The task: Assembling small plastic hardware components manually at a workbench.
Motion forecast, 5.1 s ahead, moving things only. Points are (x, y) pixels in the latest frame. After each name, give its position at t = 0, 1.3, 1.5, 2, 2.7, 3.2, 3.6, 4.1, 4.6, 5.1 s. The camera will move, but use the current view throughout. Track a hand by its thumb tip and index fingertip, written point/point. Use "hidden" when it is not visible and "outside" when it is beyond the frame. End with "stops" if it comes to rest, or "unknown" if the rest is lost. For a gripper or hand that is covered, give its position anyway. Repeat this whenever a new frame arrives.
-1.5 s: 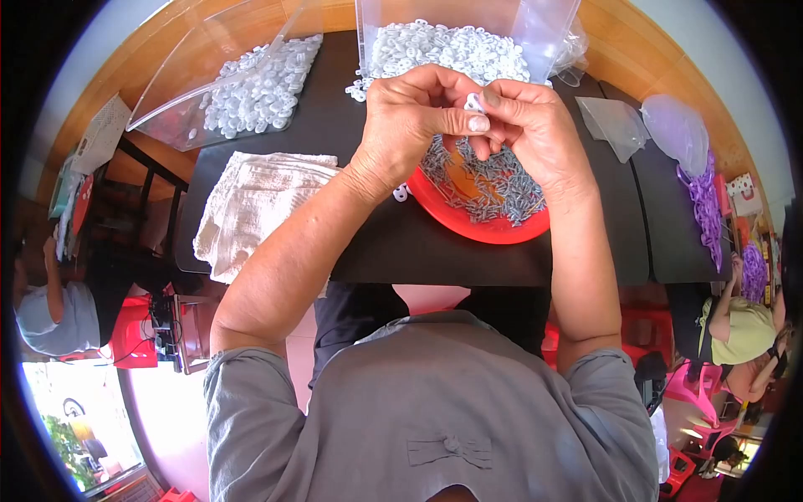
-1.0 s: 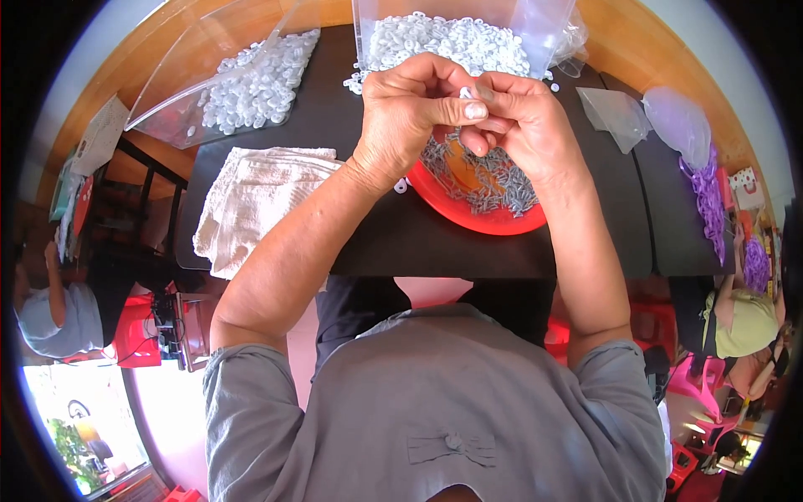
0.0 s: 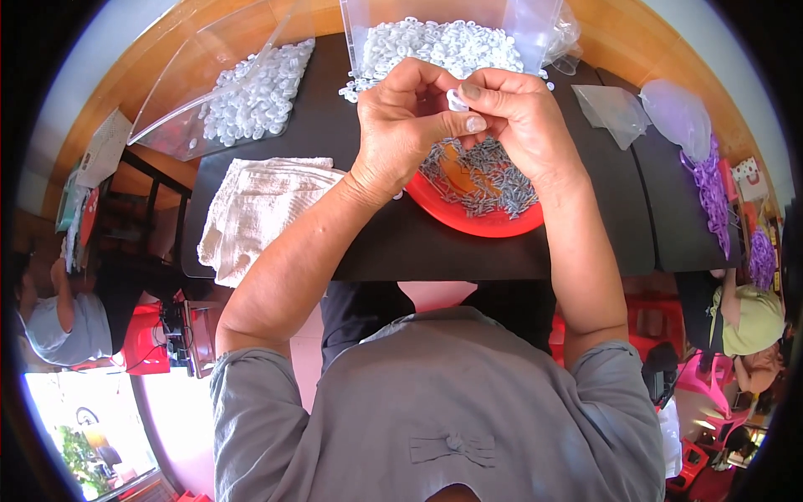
left hand: (476, 114)/(457, 93) (478, 122)/(462, 99) (476, 113)/(463, 99) (474, 110)/(459, 90) (478, 118)/(466, 93) outside/(351, 3) (242, 28)/(224, 21) (373, 107)/(375, 103) (381, 117)/(368, 112) (399, 98)/(401, 96)
right hand: (465, 85)/(453, 100) (471, 92)/(447, 99) (472, 89)/(455, 104) (477, 80)/(458, 92) (480, 82)/(468, 99) (467, 111)/(475, 108) (469, 126)/(468, 116) (475, 118)/(476, 111) (472, 130)/(467, 124) (468, 118)/(470, 113)

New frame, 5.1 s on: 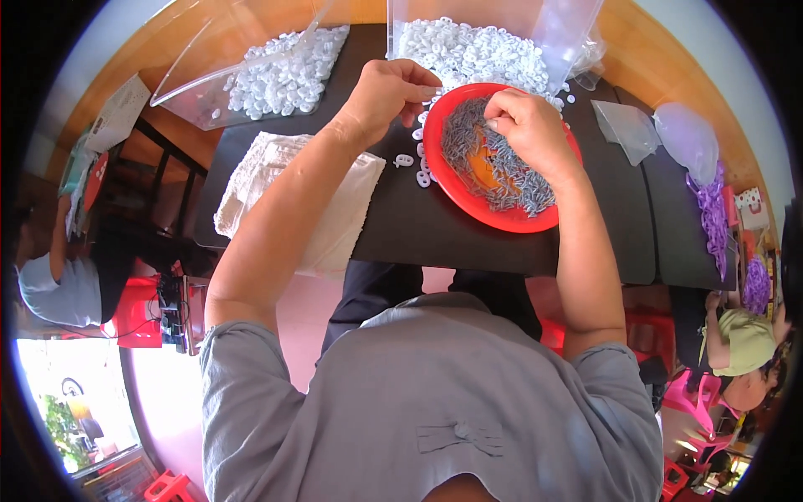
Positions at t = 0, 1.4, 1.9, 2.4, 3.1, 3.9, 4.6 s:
small white plastic clip base: (439, 92) (474, 96) (483, 103) (485, 111) stops
left hand: (433, 92)/(435, 91) (465, 94)/(471, 102) (474, 97)/(485, 106) (474, 100)/(480, 102) (475, 103)/(482, 109) (478, 104)/(477, 111) (480, 108)/(478, 114)
right hand: (496, 119)/(497, 115) (490, 102)/(489, 100) (496, 101)/(495, 94) (509, 115)/(512, 113) (505, 120)/(503, 120) (511, 115)/(505, 110) (519, 131)/(520, 124)

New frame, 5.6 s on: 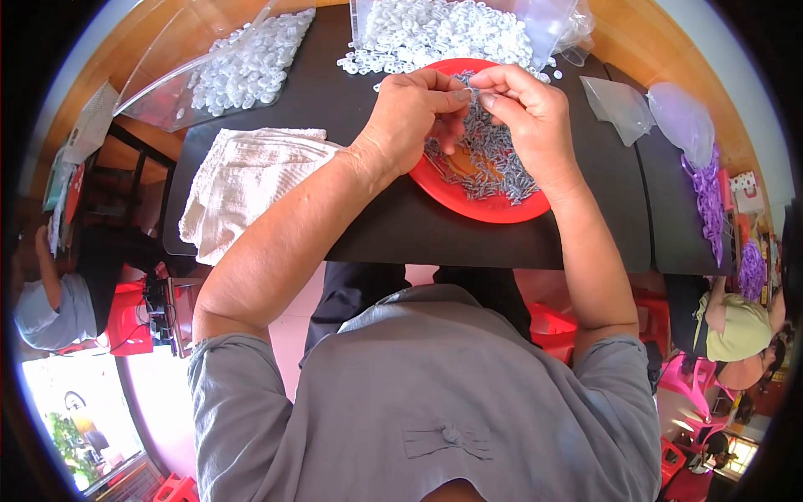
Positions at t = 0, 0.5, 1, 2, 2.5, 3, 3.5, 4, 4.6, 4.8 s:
left hand: (465, 92)/(465, 97) (468, 92)/(467, 97) (467, 98)/(466, 102) (446, 79)/(446, 86) (462, 88)/(459, 97) (461, 93)/(463, 100) (463, 94)/(466, 100) (456, 94)/(464, 98) (458, 87)/(457, 95) (465, 91)/(462, 99)
right hand: (487, 94)/(476, 83) (490, 93)/(481, 85) (488, 99)/(477, 91) (485, 112)/(479, 108) (489, 95)/(490, 89) (493, 94)/(489, 87) (488, 93)/(479, 84) (480, 95)/(473, 88) (497, 121)/(492, 112) (496, 108)/(492, 104)

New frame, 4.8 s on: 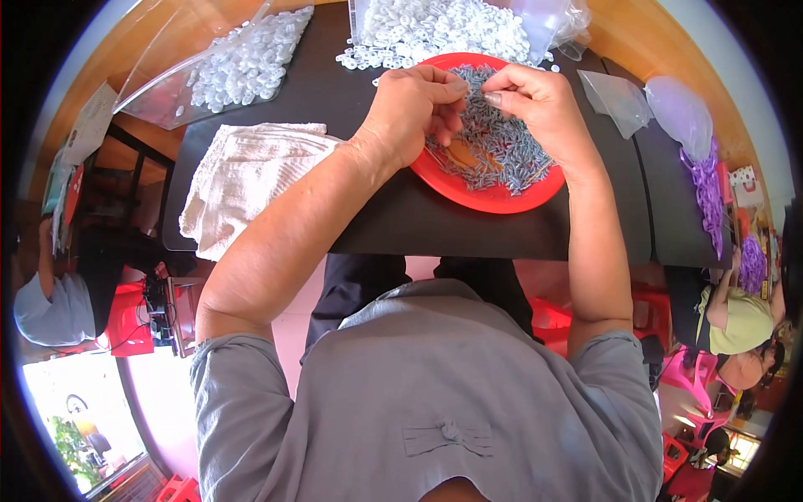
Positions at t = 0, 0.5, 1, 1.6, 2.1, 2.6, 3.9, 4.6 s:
right hand: (494, 100)/(490, 96) (489, 89)/(481, 87) (490, 85)/(479, 83) (486, 121)/(483, 115) (501, 115)/(500, 110) (490, 90)/(481, 85) (492, 91)/(486, 83) (496, 86)/(488, 76)

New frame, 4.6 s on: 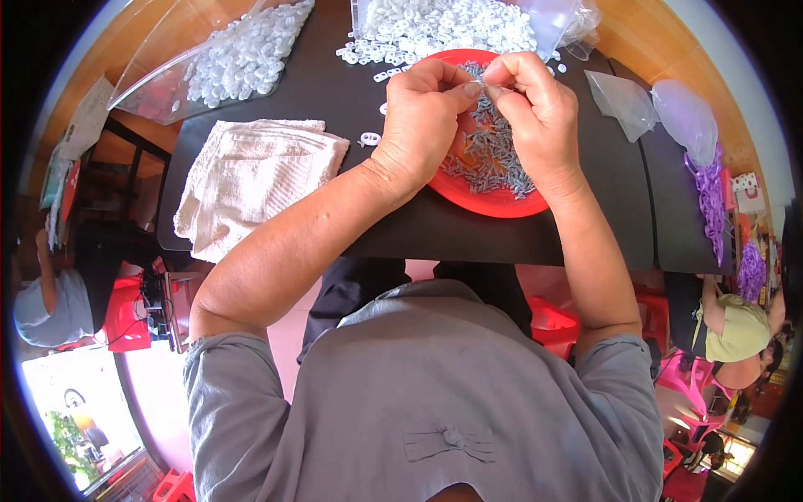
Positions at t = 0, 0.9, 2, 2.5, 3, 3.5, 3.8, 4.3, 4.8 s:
small white plastic clip base: (482, 87) (478, 80) (474, 84) (473, 86) (469, 86) (474, 91) (473, 88) (460, 80) (466, 81)
left hand: (477, 84)/(474, 91) (471, 80)/(473, 88) (461, 76)/(465, 84) (468, 85)/(464, 92) (463, 86)/(462, 94) (469, 93)/(467, 99) (467, 89)/(465, 98) (461, 80)/(458, 89) (466, 79)/(462, 89)
right hand: (503, 86)/(495, 75) (493, 81)/(492, 66) (496, 78)/(488, 64) (493, 84)/(490, 78) (480, 89)/(474, 90) (483, 90)/(479, 93) (483, 88)/(477, 90) (448, 29)/(447, 19) (474, 24)/(483, 22)

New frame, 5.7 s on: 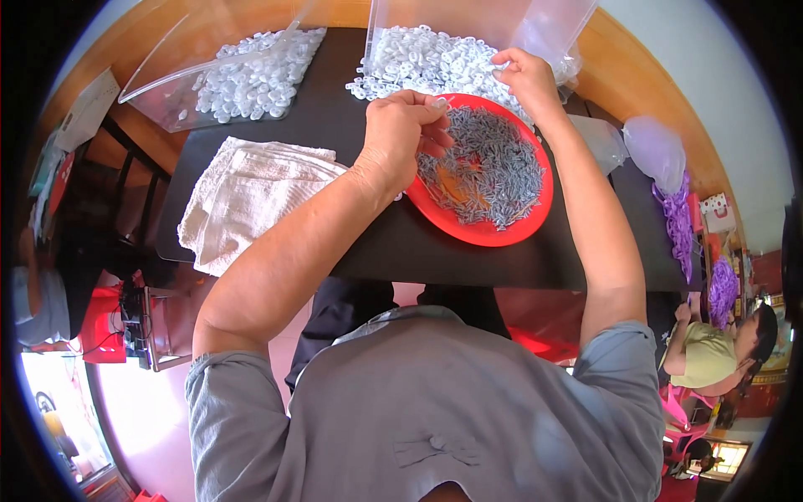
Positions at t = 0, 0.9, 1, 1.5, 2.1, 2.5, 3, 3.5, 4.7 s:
small white plastic clip base: (443, 103) (455, 116) (455, 114) (458, 120) (480, 133) (479, 130) (479, 132) (478, 135) (476, 126)
small white plastic clip cover with holes: (501, 67) (483, 106) (480, 110) (466, 114) (484, 125) (481, 123) (481, 124) (479, 126) (484, 120)
left hand: (438, 103)/(441, 112) (455, 115)/(454, 124) (457, 114)/(454, 124) (458, 121)/(456, 126) (481, 146)/(479, 120) (483, 144)/(479, 122) (483, 141)/(479, 117) (486, 147)/(481, 120) (476, 130)/(471, 134)
right hand: (494, 71)/(492, 64) (492, 105)/(481, 108) (488, 108)/(478, 110) (476, 114)/(466, 118) (496, 118)/(482, 132) (493, 116)/(475, 131) (494, 116)/(478, 129) (493, 118)/(480, 137) (495, 119)/(484, 127)

